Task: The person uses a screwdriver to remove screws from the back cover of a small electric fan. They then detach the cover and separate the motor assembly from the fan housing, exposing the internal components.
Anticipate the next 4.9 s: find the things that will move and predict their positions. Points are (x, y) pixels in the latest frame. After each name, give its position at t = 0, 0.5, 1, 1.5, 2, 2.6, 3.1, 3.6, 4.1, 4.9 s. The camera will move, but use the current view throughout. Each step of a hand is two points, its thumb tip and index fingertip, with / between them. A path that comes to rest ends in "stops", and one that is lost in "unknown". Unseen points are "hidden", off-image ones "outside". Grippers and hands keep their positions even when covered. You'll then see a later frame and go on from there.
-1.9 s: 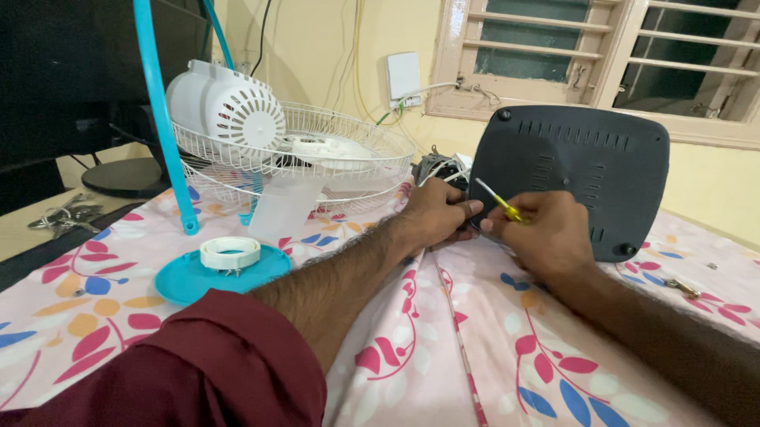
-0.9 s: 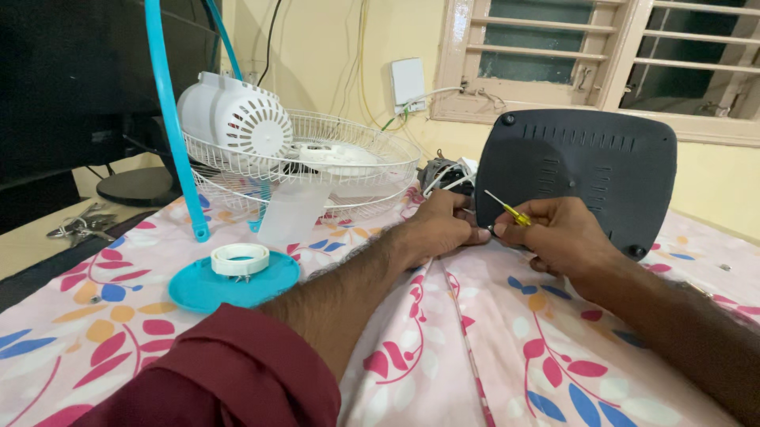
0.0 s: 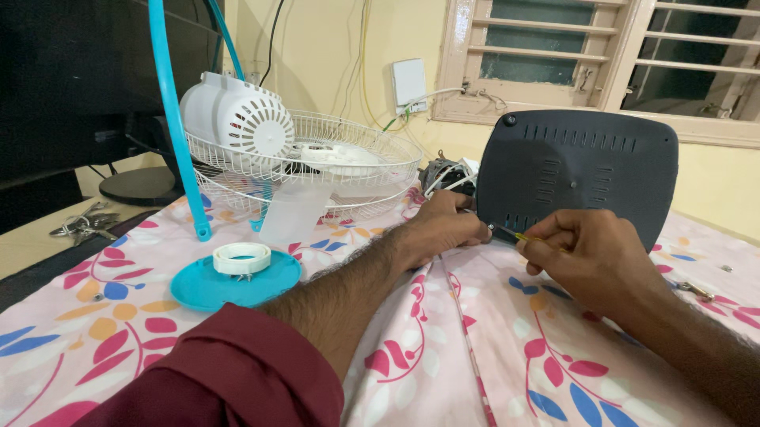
yellow screwdriver: (526, 240) (526, 242) (507, 237) (524, 242) (534, 242) (535, 244) (538, 246) (503, 239) (525, 243) (508, 237)
right hand: (528, 247)/(537, 251) (518, 247)/(529, 251) (512, 233)/(522, 235) (511, 247)/(517, 245) (513, 237)/(530, 244) (514, 237)/(533, 249) (513, 238)/(531, 252) (510, 238)/(532, 252) (513, 244)/(522, 247) (517, 240)/(531, 260)

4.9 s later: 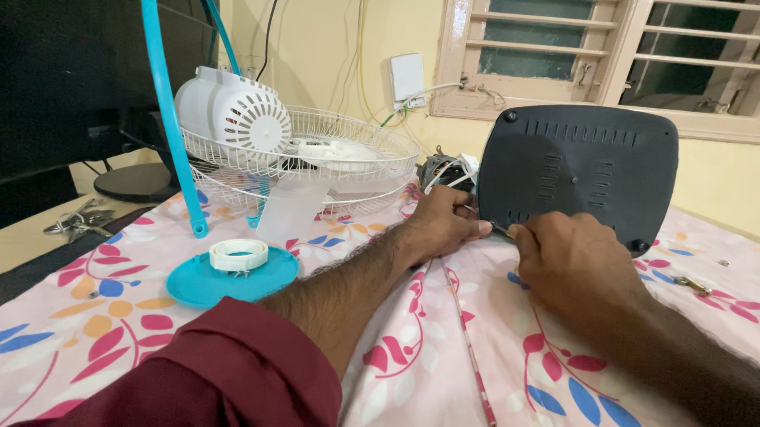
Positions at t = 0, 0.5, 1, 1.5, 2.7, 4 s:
yellow screwdriver: (507, 231) (509, 231) (533, 239) (535, 234) (529, 237) (518, 236)
right hand: (517, 234)/(530, 254) (520, 231)/(535, 248) (518, 239)/(535, 246) (519, 240)/(537, 245) (515, 250)/(536, 239) (515, 244)/(525, 243)

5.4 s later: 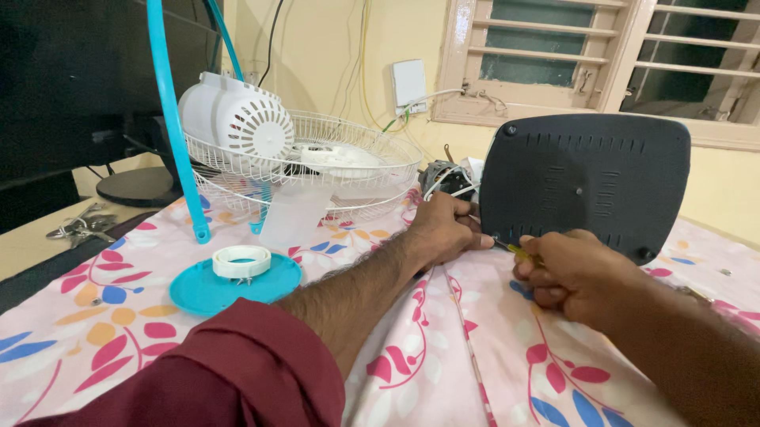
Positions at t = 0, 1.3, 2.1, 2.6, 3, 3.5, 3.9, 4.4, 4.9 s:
yellow screwdriver: (520, 251) (683, 225) (713, 170) (566, 261) (577, 290) stops
teal fan stand with black base cover: (583, 190) (591, 192) stops
small metal nut: (726, 272) (726, 272) (726, 272) (726, 272) (726, 272) (726, 272) (726, 272) (679, 274) (640, 276)
left hand: (489, 244)/(487, 223) (502, 231)/(498, 211) (521, 241)/(508, 215) (521, 242)/(496, 201) (519, 242)/(496, 204) (519, 242)/(495, 207) (518, 242)/(495, 208) stops
right hand: (521, 242)/(525, 263) (639, 211)/(637, 196) (686, 164)/(683, 183) (554, 275)/(566, 279) (646, 278)/(650, 292) (628, 283)/(641, 289) (670, 261)/(673, 264) (683, 275)/(678, 268) (657, 273)/(648, 275)

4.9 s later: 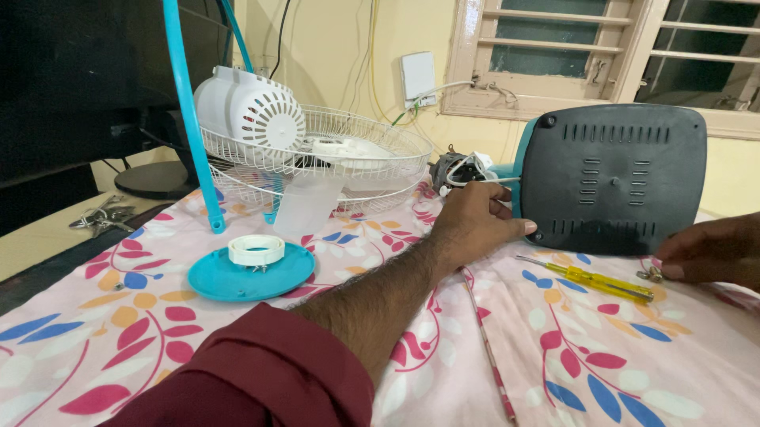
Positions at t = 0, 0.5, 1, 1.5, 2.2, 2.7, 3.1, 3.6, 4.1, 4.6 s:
teal fan stand with black base cover: (612, 180) (630, 176) (616, 169) (633, 160) (677, 161) (672, 170) (678, 170) (671, 171) stops
fan motor assembly: (460, 170) (460, 170) (460, 170) (460, 170) (464, 173) (467, 175) (474, 178) (471, 177) (472, 188) (471, 181)
left hand: (530, 233)/(509, 201) (538, 232)/(547, 189) (566, 253)/(562, 242) (537, 233)/(524, 234) (482, 205)/(464, 176) (478, 203)/(440, 164) (479, 199)/(453, 176) (501, 202)/(435, 173) (477, 169)/(454, 178) (474, 164)/(469, 171)
right hand: (673, 263)/(664, 265) (599, 199)/(654, 180) (579, 189)/(662, 135) (600, 182)/(673, 134) (676, 183)/(705, 169) (686, 207)/(714, 178) (533, 177)/(527, 189) (495, 216)/(491, 211) (487, 196)/(487, 197) (485, 162)/(478, 186)

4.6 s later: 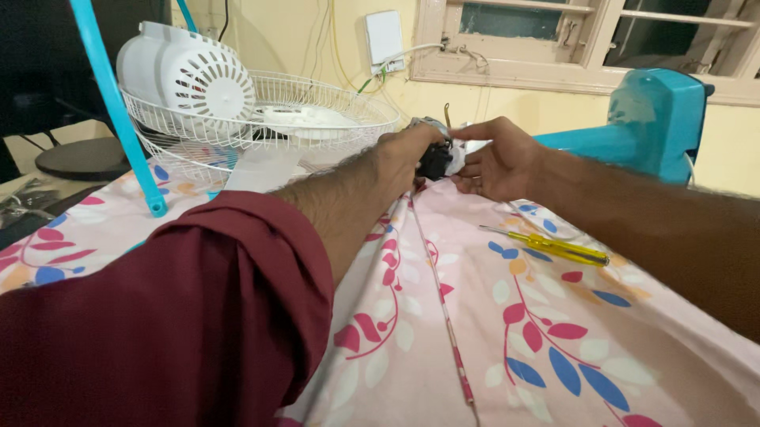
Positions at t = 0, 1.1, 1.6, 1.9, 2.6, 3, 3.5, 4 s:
teal fan stand with black base cover: (641, 128) (670, 129) (665, 148) (671, 138) (659, 137) (656, 142) (656, 138) (642, 132)
fan motor assembly: (437, 154) (470, 138) (462, 181) (456, 183) (460, 189) (449, 178) (439, 179) (438, 177)
left hand: (441, 137)/(437, 144) (417, 197)/(415, 188) (438, 126)/(439, 160) (443, 131)/(445, 159) (506, 164)/(420, 127) (472, 209)/(428, 143) (459, 213)/(424, 148) (454, 207)/(425, 146)
right hand: (451, 133)/(446, 160) (467, 126)/(458, 133) (453, 163)/(448, 164) (441, 155)/(437, 173) (563, 167)/(570, 180) (574, 153)/(571, 176) (584, 137)/(575, 147) (578, 129)/(566, 140)

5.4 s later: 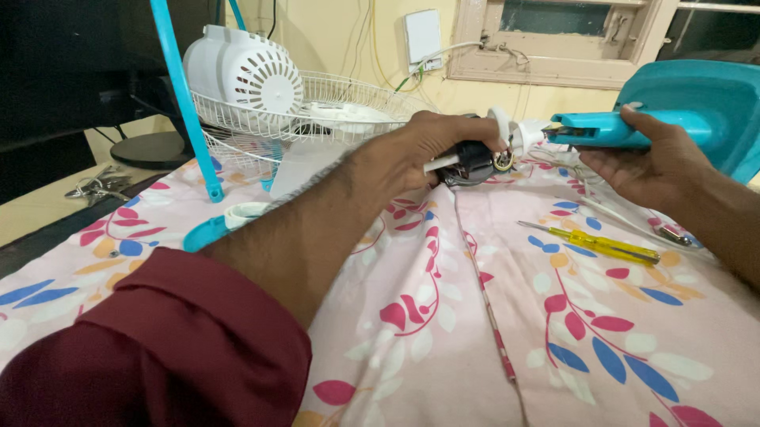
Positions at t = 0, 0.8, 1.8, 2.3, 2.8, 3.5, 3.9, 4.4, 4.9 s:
teal fan stand with black base cover: (680, 122) (638, 119) (651, 124) (664, 124) (670, 110) (638, 110) (672, 106) (671, 115) (667, 120)
fan motor assembly: (474, 154) (431, 167) (450, 191) (428, 187) stops
left hand: (496, 145)/(489, 143) (457, 174)/(413, 134) (510, 182)/(481, 147) (479, 178)/(462, 130) (481, 180)/(465, 128) (481, 179)/(473, 131) (479, 181)/(469, 128) (481, 172)/(468, 120) (478, 168)/(457, 115)
right hand: (622, 112)/(611, 135) (570, 116)/(558, 132) (576, 135)/(566, 145) (585, 125)/(569, 140) (588, 119)/(568, 129) (591, 106)/(571, 123) (586, 108)/(579, 120) (596, 90)/(587, 132) (600, 107)/(582, 136)

